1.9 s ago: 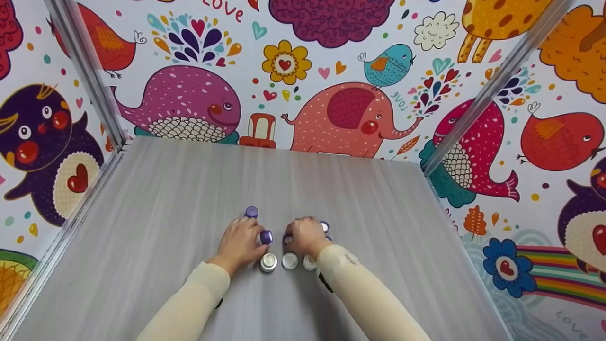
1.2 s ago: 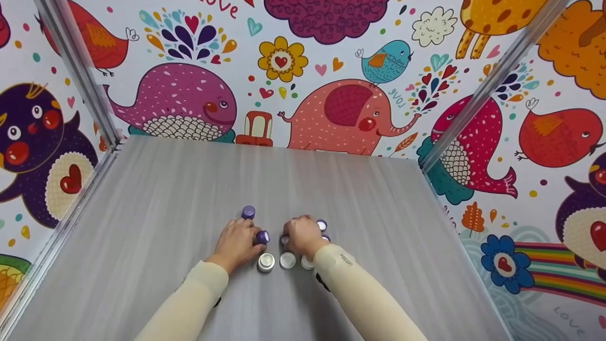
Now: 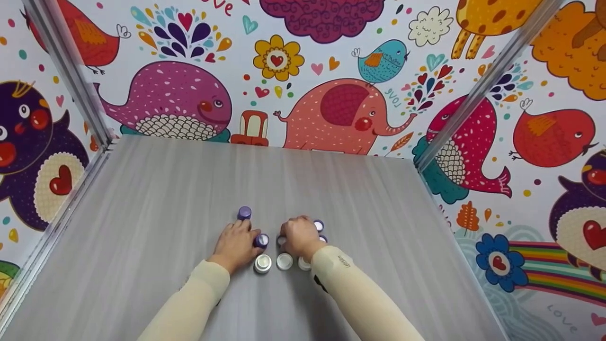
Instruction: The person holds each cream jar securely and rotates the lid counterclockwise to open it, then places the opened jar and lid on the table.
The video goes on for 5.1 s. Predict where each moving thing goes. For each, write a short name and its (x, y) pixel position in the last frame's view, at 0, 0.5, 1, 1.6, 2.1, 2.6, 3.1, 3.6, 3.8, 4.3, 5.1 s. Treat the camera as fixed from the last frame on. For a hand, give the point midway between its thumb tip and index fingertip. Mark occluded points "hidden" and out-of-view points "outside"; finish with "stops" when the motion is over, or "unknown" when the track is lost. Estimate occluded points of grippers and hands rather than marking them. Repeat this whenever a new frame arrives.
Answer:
small purple cream jar: (244, 216) (244, 216) (244, 216) (244, 216) (244, 216) (244, 215) (245, 217) (245, 221) (246, 223) (245, 227) (245, 228)
purple jar lid: (245, 211) (245, 211) (245, 211) (245, 211) (245, 211) (245, 211) (246, 214) (248, 217) (248, 219) (248, 223) (248, 224)
left hand: (261, 244) (260, 245) (253, 244) (236, 223) (242, 222) (244, 220) (244, 221) (246, 224) (246, 226) (247, 230) (247, 232)

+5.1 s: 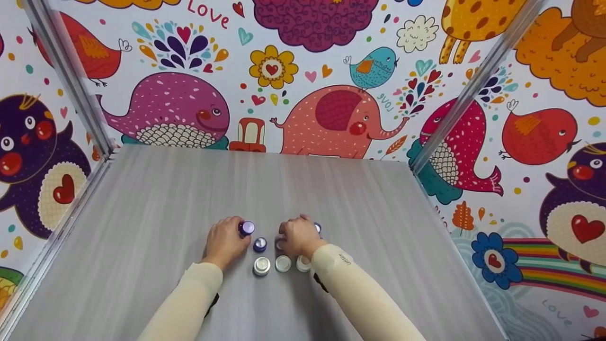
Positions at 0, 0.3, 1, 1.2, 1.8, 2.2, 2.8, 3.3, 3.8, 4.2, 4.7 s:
small purple cream jar: (244, 231) (247, 228) (257, 231) (258, 231) (263, 231) stops
purple jar lid: (247, 227) (250, 225) (262, 228) (263, 228) (267, 228) stops
left hand: (246, 235) (248, 233) (259, 237) (260, 238) stops
right hand: (281, 243) (271, 234) (263, 234) (265, 235) (268, 234) stops

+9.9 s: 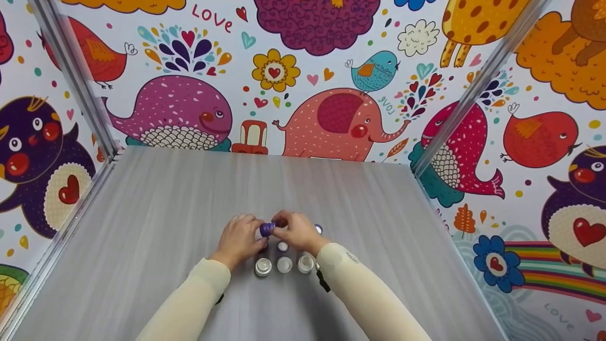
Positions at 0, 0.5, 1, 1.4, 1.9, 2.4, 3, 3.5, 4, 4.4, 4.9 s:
right hand: (272, 230) (275, 229) (278, 230) (280, 230) (279, 230) (280, 230) (284, 233) stops

